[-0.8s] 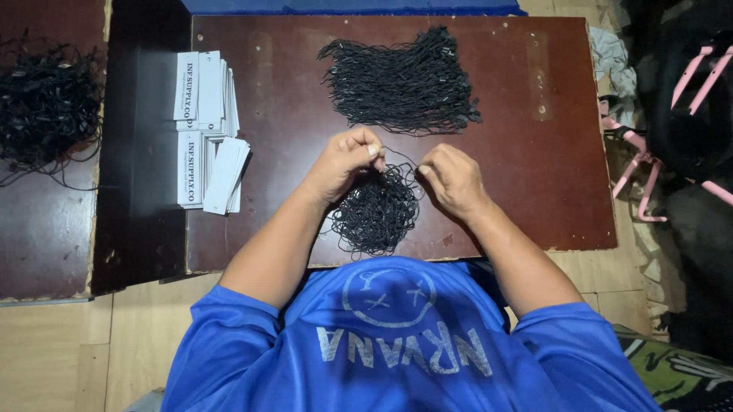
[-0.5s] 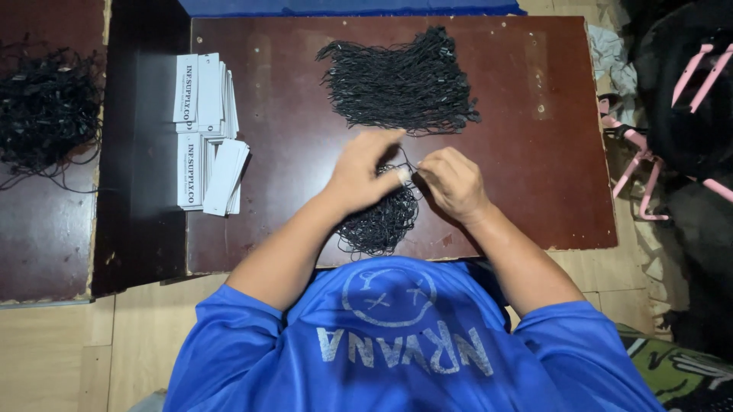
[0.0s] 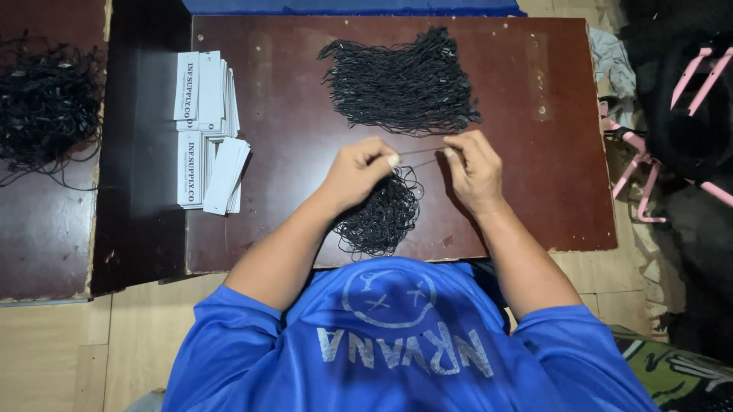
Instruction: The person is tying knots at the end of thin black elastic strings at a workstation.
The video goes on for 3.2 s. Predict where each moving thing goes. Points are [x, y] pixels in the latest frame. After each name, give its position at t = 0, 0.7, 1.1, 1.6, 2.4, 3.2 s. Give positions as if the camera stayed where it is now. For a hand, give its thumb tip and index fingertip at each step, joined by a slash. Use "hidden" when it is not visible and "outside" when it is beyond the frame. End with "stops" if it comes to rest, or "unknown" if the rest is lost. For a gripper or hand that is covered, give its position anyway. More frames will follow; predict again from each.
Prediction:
thin black elastic string: [420, 154] [409, 140] [406, 142] [402, 136] [405, 138] [406, 131]
left hand: [396, 159]/[399, 163] [360, 130]/[356, 132] [350, 140]/[346, 140] [332, 137]/[337, 133] [342, 145]/[344, 147] [343, 145]/[348, 133]
right hand: [449, 146]/[445, 141] [462, 141]/[459, 136] [458, 146]/[456, 142] [476, 145]/[461, 139] [475, 146]/[462, 147] [472, 143]/[464, 137]

